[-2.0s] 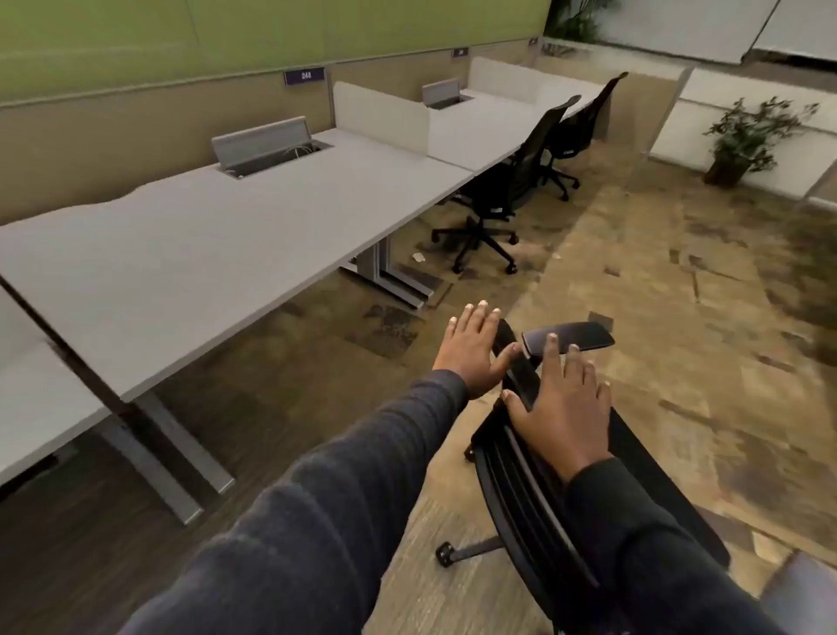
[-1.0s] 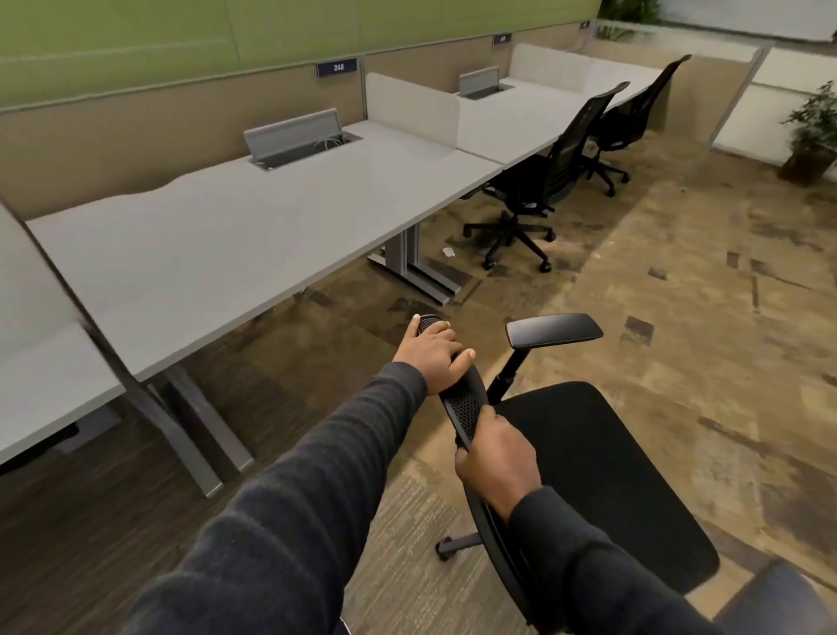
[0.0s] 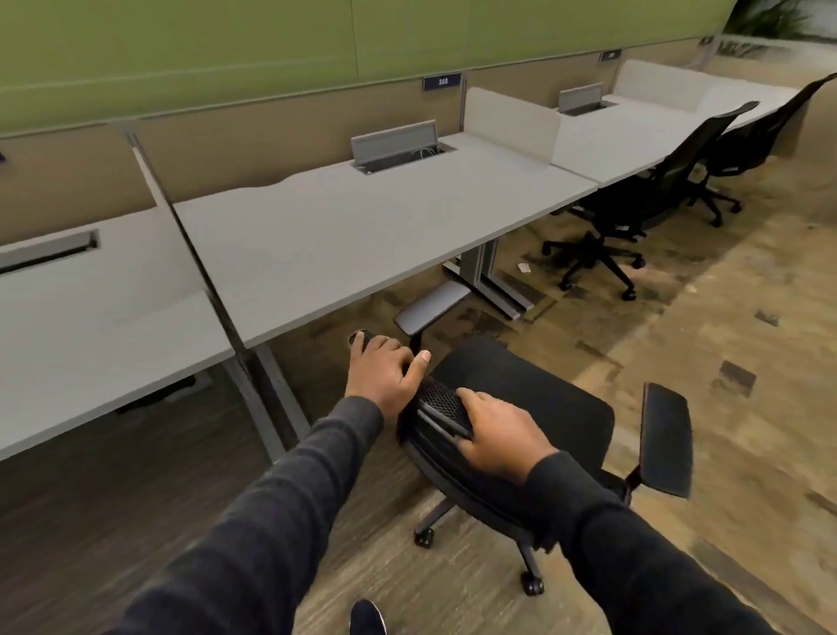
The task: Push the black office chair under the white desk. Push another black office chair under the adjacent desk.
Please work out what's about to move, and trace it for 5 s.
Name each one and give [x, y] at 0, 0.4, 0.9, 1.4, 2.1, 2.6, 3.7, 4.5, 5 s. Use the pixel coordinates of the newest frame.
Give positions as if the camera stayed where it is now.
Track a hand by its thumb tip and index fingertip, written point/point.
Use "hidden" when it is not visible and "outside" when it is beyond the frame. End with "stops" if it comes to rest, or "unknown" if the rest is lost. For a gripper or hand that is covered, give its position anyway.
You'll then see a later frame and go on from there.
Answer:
black mesh-back office chair: [510, 443] [493, 440] [448, 410] [412, 356] [410, 336] [401, 338] [379, 329] stops
left hand: [423, 352]/[410, 372] [487, 429]/[442, 430] [466, 374]/[424, 386] [430, 313]/[393, 316] [406, 260]/[374, 271] [402, 250]/[371, 265] [276, 446]/[229, 412] outside outside
right hand: [454, 436]/[456, 395] [538, 458]/[540, 427] [514, 390]/[511, 367] [465, 320]/[459, 300] [434, 266]/[425, 252] [429, 260]/[421, 246] [315, 422]/[321, 369] outside outside

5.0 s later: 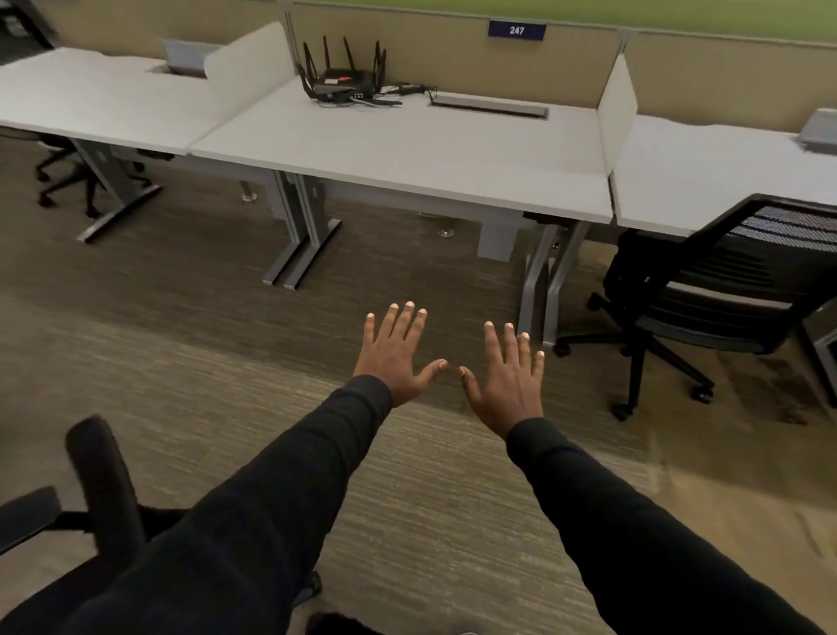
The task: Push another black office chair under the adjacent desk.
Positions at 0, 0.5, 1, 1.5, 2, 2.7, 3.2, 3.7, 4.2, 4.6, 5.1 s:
black mesh-back office chair: [105, 550] [105, 550] [105, 550] [105, 550] [200, 607] [267, 502] [336, 408] [367, 375] [340, 347] [331, 334] [292, 342]
left hand: [442, 359]/[420, 310] [326, 351]/[318, 297] [217, 393]/[198, 349] [163, 435]/[120, 404] [184, 425]/[128, 391] [278, 342]/[241, 310] [382, 274]/[355, 243] [447, 263]/[435, 233] [452, 293]/[465, 269] [387, 329]/[400, 288] [242, 334]/[264, 324]
right hand: [462, 368]/[491, 325] [318, 385]/[353, 336] [213, 453]/[253, 386] [83, 593]/[128, 492] [143, 553]/[168, 464] [252, 420]/[271, 359] [355, 328]/[378, 289] [399, 309]/[431, 280] [374, 325]/[410, 311] [387, 310]/[408, 306] [265, 314]/[293, 336]

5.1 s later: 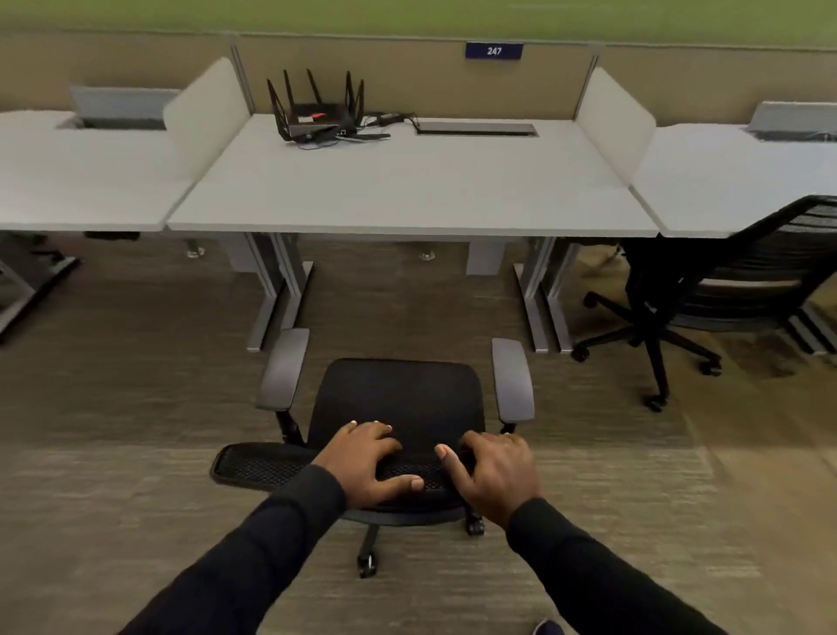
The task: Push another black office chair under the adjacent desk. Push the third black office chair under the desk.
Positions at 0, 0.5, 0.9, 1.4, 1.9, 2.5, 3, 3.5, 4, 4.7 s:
black mesh-back office chair: [399, 445] [386, 423] [377, 370] [367, 324] [357, 313] [366, 316] [368, 290] stops
left hand: [418, 481]/[400, 445] [317, 399]/[292, 415] [317, 316]/[295, 338] [305, 248]/[297, 262] [293, 217]/[286, 232] [292, 214]/[287, 227] [243, 286]/[237, 260] [137, 348]/[132, 319] outside outside
right hand: [440, 447]/[464, 459] [418, 395]/[444, 410] [404, 312]/[425, 329] [386, 240]/[403, 259] [371, 216]/[381, 234] [364, 216]/[376, 224] [280, 279]/[306, 261] [175, 334]/[211, 308] [7, 377]/[61, 346] outside

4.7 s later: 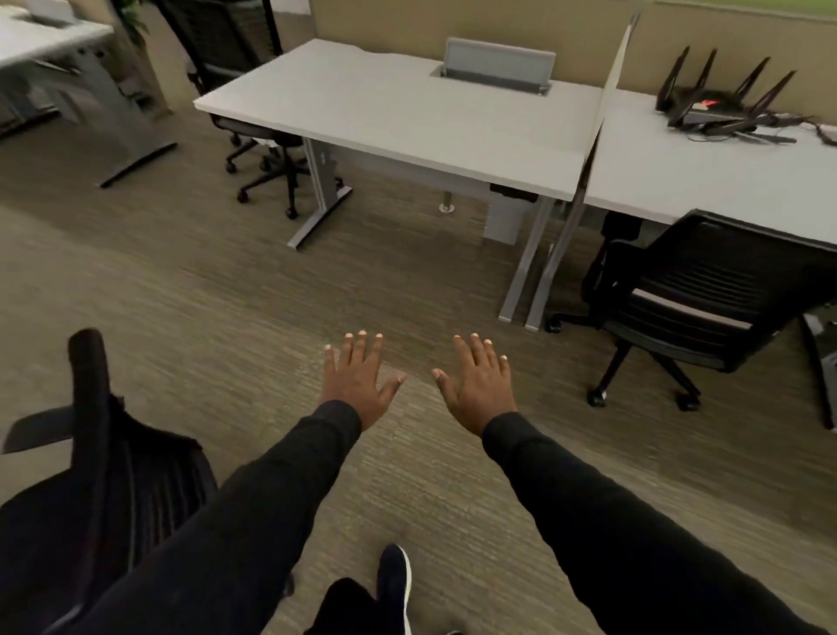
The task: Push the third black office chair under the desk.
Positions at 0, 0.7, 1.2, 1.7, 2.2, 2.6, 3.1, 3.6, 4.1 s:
black mesh-back office chair: [105, 511] [105, 511] [60, 534] [86, 504] [171, 435] [238, 372] [283, 309] [309, 280] [319, 249]
left hand: [399, 374]/[375, 337] [218, 330]/[196, 292] [122, 357]/[82, 340] [156, 367]/[100, 339] [228, 324]/[179, 295] [310, 285]/[273, 251] [379, 278]/[370, 232] [346, 289]/[338, 263] [295, 259]/[291, 241]
right hand: [436, 369]/[459, 339] [208, 396]/[247, 353] [36, 489]/[66, 424] [82, 523]/[89, 456] [184, 426]/[180, 389] [262, 360]/[263, 334] [341, 274]/[353, 272] [350, 260]/[366, 260] [317, 232]/[339, 244]

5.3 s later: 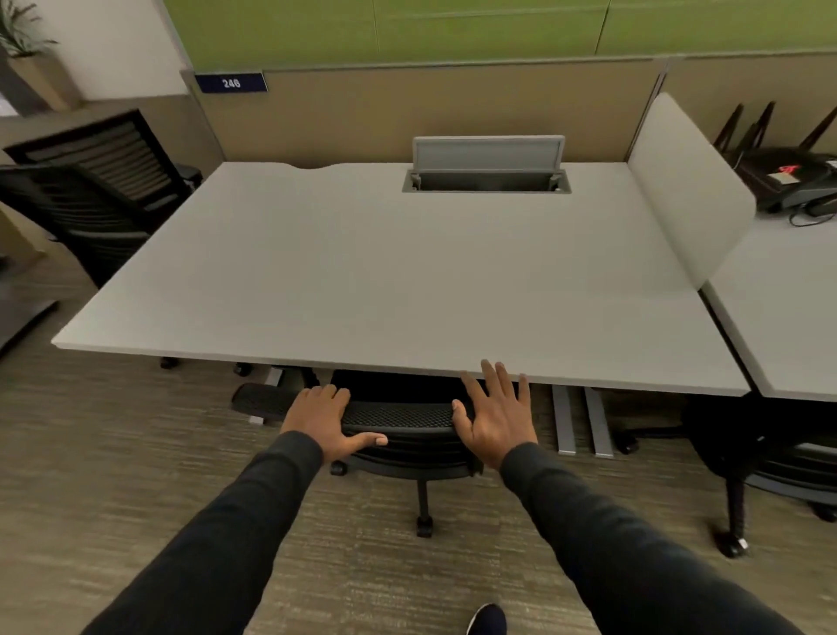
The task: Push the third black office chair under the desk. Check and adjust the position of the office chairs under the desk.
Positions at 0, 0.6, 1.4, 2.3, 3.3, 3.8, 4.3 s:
black mesh-back office chair: [405, 432] [387, 402] [354, 405] [346, 408] [325, 406] [331, 416] [368, 389]
left hand: [385, 436]/[347, 403] [284, 392]/[295, 370] [275, 396]/[281, 374] [275, 405]/[275, 381] [255, 392]/[252, 370] [290, 415]/[294, 373] [521, 435]/[500, 388]
right hand: [457, 403]/[465, 372] [455, 373]/[464, 378] [439, 372]/[449, 376] [432, 383]/[443, 387] [414, 367]/[425, 375] [411, 378]/[443, 367] [602, 476]/[637, 451]

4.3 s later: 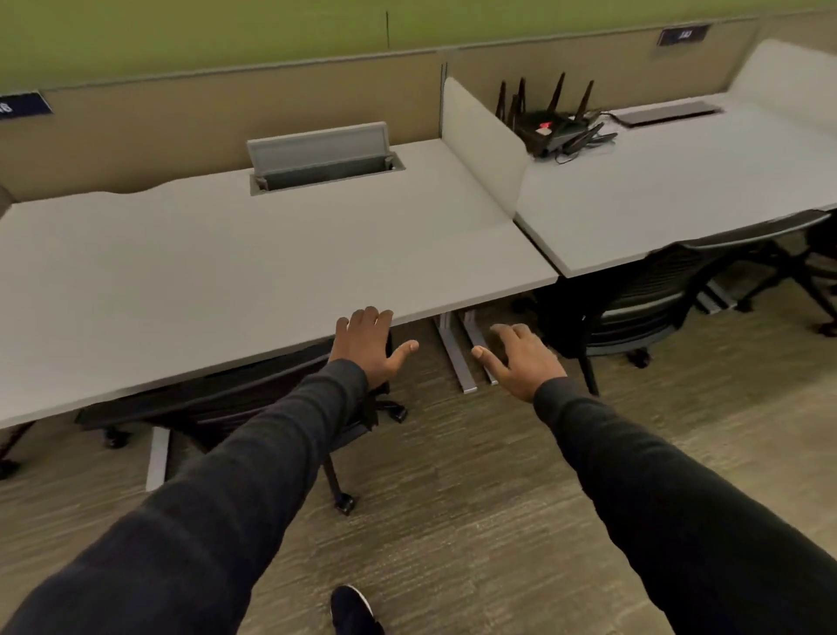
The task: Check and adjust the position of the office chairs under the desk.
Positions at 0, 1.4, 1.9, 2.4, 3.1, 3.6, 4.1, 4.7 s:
black mesh-back office chair: [634, 301] [764, 256] [777, 255] [764, 250] [791, 249] outside outside outside
left hand: [413, 341]/[388, 318] [735, 226]/[690, 224] [711, 218]/[662, 230] [673, 219]/[644, 257] [709, 246]/[689, 264] [770, 251]/[748, 271] [782, 235]/[761, 257] [760, 200]/[728, 215]
right hand: [475, 347]/[495, 327] [809, 242]/[812, 236] [832, 213]/[831, 206] [792, 209]/[789, 229] [801, 222]/[802, 236] outside outside outside

